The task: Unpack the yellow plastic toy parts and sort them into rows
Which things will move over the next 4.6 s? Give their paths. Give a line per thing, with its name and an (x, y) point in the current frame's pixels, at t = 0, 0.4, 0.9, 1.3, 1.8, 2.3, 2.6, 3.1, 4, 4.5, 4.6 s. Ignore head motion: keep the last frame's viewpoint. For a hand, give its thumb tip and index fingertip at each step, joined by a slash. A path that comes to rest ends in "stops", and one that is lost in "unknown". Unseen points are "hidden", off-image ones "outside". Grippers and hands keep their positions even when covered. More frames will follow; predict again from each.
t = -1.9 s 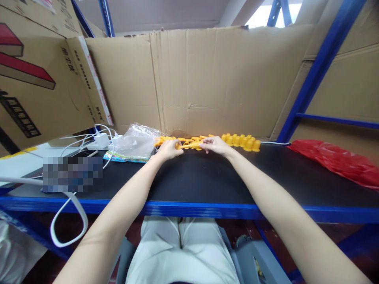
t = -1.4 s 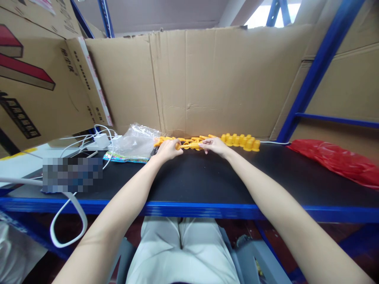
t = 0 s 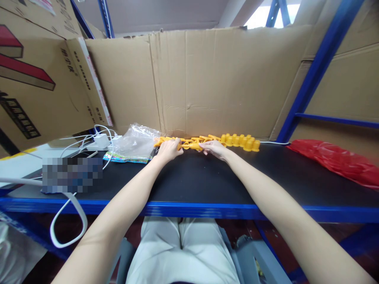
yellow toy piece with T-handle and flared base: (192, 145) (192, 145) (192, 145) (222, 123) (215, 137) (212, 136) stops
yellow plastic cone part: hidden hidden hidden hidden hidden hidden hidden (232, 147) (203, 152) stops
yellow plastic T-shaped handle: hidden hidden hidden hidden hidden hidden hidden hidden (168, 142) (176, 135) (175, 134)
left hand: (181, 149)/(180, 144) (181, 148)/(180, 142) (183, 148)/(180, 142) (183, 147)/(183, 138) (183, 148)/(184, 148) (184, 150)/(185, 149) (184, 150)/(185, 149) (180, 147)/(182, 147) (173, 147)/(172, 148) (175, 138)/(176, 137) (173, 137)/(176, 135)
right hand: (198, 145)/(197, 148) (198, 144)/(197, 148) (199, 143)/(197, 145) (224, 126)/(229, 124) (216, 142)/(216, 135) (216, 139)/(214, 131) (242, 143)/(245, 131) (233, 146)/(232, 141) (200, 152)/(204, 147) (199, 155)/(203, 150) (199, 156)/(203, 153)

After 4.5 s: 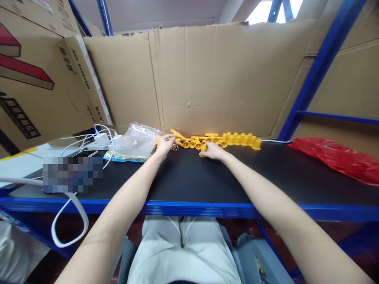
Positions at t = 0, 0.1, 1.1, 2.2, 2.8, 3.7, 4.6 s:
yellow plastic cone part: (204, 150) (203, 150) (202, 146) (198, 149) (199, 148) (199, 145) (197, 145)
yellow plastic T-shaped handle: (176, 134) (175, 133) (179, 141) (182, 144) stops
left hand: (175, 137)/(177, 136) (174, 136)/(176, 134) (176, 150)/(183, 148) (183, 148)/(186, 144) (180, 150)/(183, 143) stops
right hand: (200, 154)/(204, 149) (199, 154)/(204, 151) (204, 150)/(203, 146) (196, 154)/(195, 149) (198, 152)/(195, 147) (202, 136)/(204, 151) (200, 146)/(202, 147)

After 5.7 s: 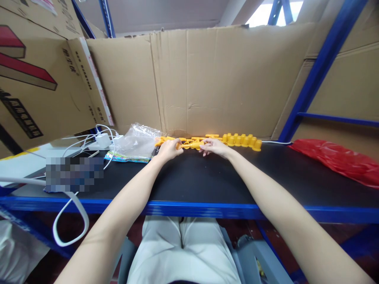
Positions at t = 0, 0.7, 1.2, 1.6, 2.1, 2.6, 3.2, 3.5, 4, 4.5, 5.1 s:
yellow plastic cone part: (197, 145) (197, 145) (198, 145) (199, 145) (220, 128) (225, 136) (221, 135) stops
yellow plastic T-shaped handle: (184, 146) (184, 146) (185, 145) (185, 145) (206, 125) (218, 132) (213, 134) stops
yellow plastic T-shaped handle: hidden hidden hidden hidden hidden hidden hidden hidden hidden (166, 142) (180, 150)
left hand: (180, 150)/(181, 145) (180, 149)/(180, 144) (181, 147)/(180, 142) (181, 146)/(180, 141) (184, 146)/(184, 133) (184, 148)/(186, 142) (184, 149)/(186, 145) (184, 150)/(186, 147) (168, 150)/(172, 145) (172, 149)/(172, 150) (175, 143)/(175, 144)
right hand: (199, 147)/(200, 146) (199, 142)/(200, 148) (200, 140)/(199, 144) (200, 140)/(199, 145) (222, 125)/(222, 129) (222, 138)/(225, 134) unknown

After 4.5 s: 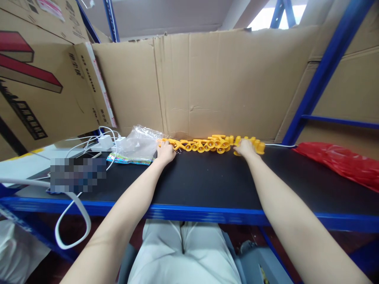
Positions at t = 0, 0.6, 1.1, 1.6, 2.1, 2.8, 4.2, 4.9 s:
yellow plastic cone part: (237, 148) (236, 142) (224, 134) (221, 134) (205, 149) (200, 150) stops
yellow plastic T-shaped handle: (168, 144) (182, 152) (186, 155) (183, 142) (176, 137) (181, 141) (186, 149) (187, 148)
left hand: (174, 151)/(174, 152) (177, 145)/(177, 146) (184, 159)/(187, 154) (183, 147)/(185, 134) (179, 140)/(176, 133) (184, 141)/(180, 135) (183, 153)/(184, 148) (184, 152)/(185, 147)
right hand: (234, 148)/(237, 144) (232, 147)/(236, 142) (223, 139)/(226, 135) (220, 138)/(221, 135) (207, 154)/(205, 151) (199, 155)/(199, 153) (203, 154)/(200, 146) (205, 139)/(202, 154)

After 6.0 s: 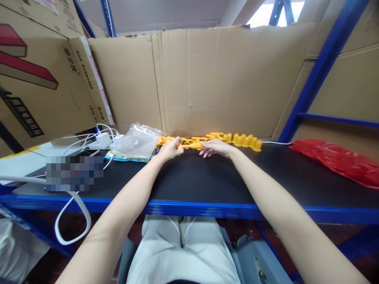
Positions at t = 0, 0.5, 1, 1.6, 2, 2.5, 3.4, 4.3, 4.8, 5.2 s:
yellow plastic cone part: (198, 145) (198, 145) (198, 146) (202, 137) (210, 133) (205, 138) (204, 137) hidden hidden hidden
yellow plastic T-shaped handle: (185, 146) (185, 146) (185, 147) (187, 138) (199, 126) (198, 136) (197, 136) hidden hidden hidden
yellow plastic cone part: hidden hidden hidden hidden hidden hidden hidden (228, 153) (201, 154) (205, 148)
yellow plastic T-shaped handle: hidden hidden hidden hidden hidden hidden hidden (166, 142) (171, 144) (177, 144)
left hand: (182, 150)/(183, 145) (182, 150)/(182, 145) (182, 150)/(183, 145) (185, 145)/(181, 133) (182, 146)/(182, 143) (179, 147)/(180, 149) (172, 151)/(175, 147) (170, 151)/(169, 150) (171, 152)/(174, 149) (178, 149)/(181, 146)
right hand: (200, 142)/(199, 150) (201, 149)/(199, 144) (200, 144)/(201, 149) (205, 134)/(204, 136) (206, 136)/(209, 130) (201, 142)/(200, 137) (229, 140)/(224, 135) (224, 150)/(227, 150) (198, 159)/(202, 155) (204, 153)/(205, 150)

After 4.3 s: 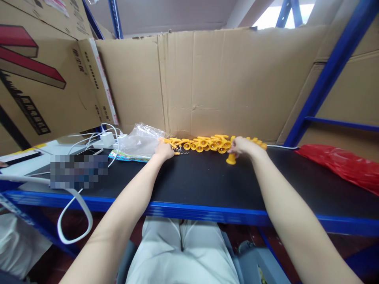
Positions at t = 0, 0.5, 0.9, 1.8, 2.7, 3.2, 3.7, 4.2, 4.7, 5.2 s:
yellow plastic cone part: (232, 156) (204, 156) (208, 150) (206, 147) (202, 145) stops
yellow plastic T-shaped handle: (169, 143) (174, 145) (180, 145) (182, 145) (188, 146) stops
left hand: (173, 152)/(172, 151) (173, 153)/(177, 150) (181, 151)/(184, 147) (181, 149)/(182, 146) (185, 150)/(184, 145) stops
right hand: (228, 153)/(230, 153) (200, 161)/(205, 158) (207, 155)/(208, 152) (205, 151)/(201, 145) (204, 149)/(204, 144) (205, 148)/(207, 144) (208, 138)/(204, 150) (206, 140)/(202, 149) (205, 145)/(203, 147) (204, 150)/(204, 143)

